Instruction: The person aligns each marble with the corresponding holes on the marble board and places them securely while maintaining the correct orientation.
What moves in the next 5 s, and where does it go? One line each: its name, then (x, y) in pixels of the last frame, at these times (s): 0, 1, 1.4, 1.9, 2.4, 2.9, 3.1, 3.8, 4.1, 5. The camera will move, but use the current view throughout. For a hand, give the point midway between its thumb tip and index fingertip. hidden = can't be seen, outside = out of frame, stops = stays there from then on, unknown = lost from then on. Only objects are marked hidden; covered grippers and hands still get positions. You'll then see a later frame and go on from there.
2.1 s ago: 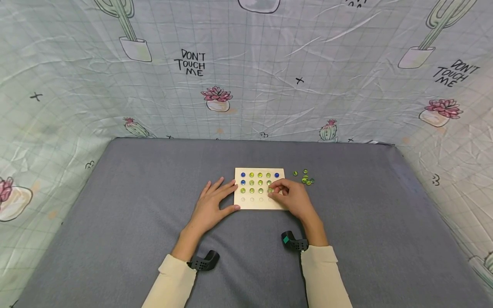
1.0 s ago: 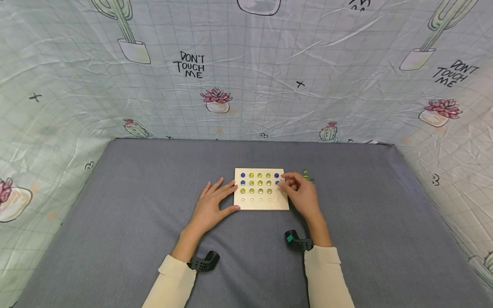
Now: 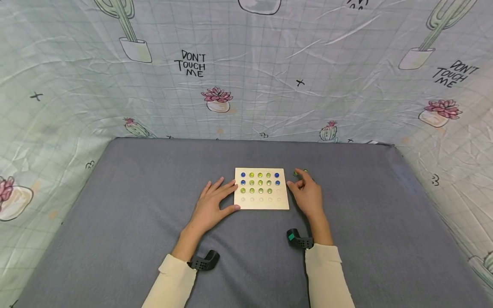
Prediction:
green glass marble: (296, 174) (293, 183) (292, 184) (292, 184) (285, 187) (281, 191) stops
right hand: (291, 176) (289, 183) (289, 186) (288, 186) (282, 189) (277, 193) (277, 194) (277, 194) (277, 193) (288, 185)

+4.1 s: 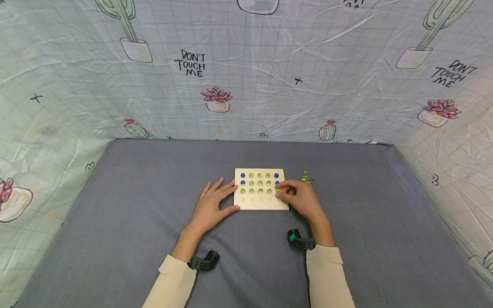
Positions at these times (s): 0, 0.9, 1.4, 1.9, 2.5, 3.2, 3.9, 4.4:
right hand: (276, 192) (286, 184) (300, 179) (311, 180) stops

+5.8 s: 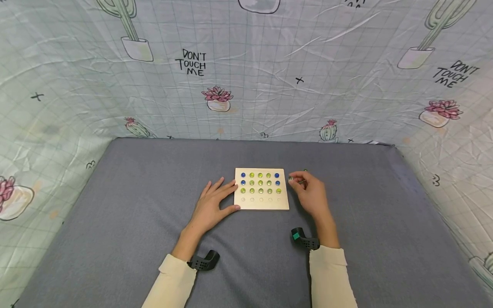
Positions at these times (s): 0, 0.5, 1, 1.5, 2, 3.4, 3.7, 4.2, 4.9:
pale green glass marble: (290, 180) (282, 181) (273, 183) (268, 186) (262, 189) (245, 199) stops
right hand: (289, 179) (279, 182) (271, 184) (267, 187) (261, 192) (242, 201) stops

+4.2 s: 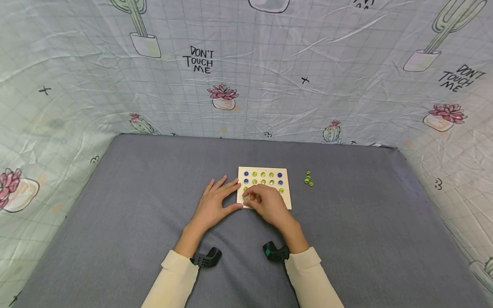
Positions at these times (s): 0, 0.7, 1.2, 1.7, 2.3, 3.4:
right hand: (241, 200) (242, 199) (243, 196) (242, 196) (254, 186) (303, 174)

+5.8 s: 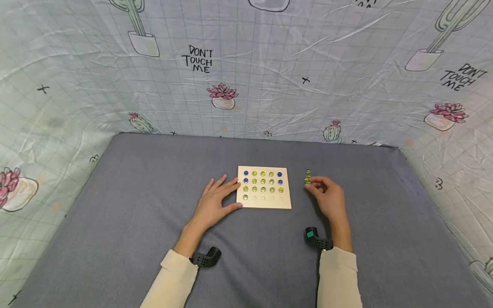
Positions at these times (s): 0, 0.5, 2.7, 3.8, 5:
green glass marble: (307, 182) (299, 182) (260, 193) (255, 196) (255, 197)
right hand: (307, 183) (297, 182) (257, 194) (252, 199) (252, 200)

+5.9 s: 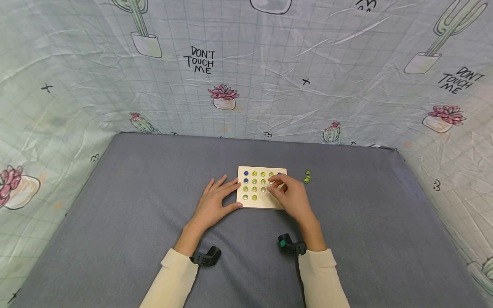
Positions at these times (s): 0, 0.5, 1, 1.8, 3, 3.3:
right hand: (267, 185) (285, 180) (299, 179) (305, 182) stops

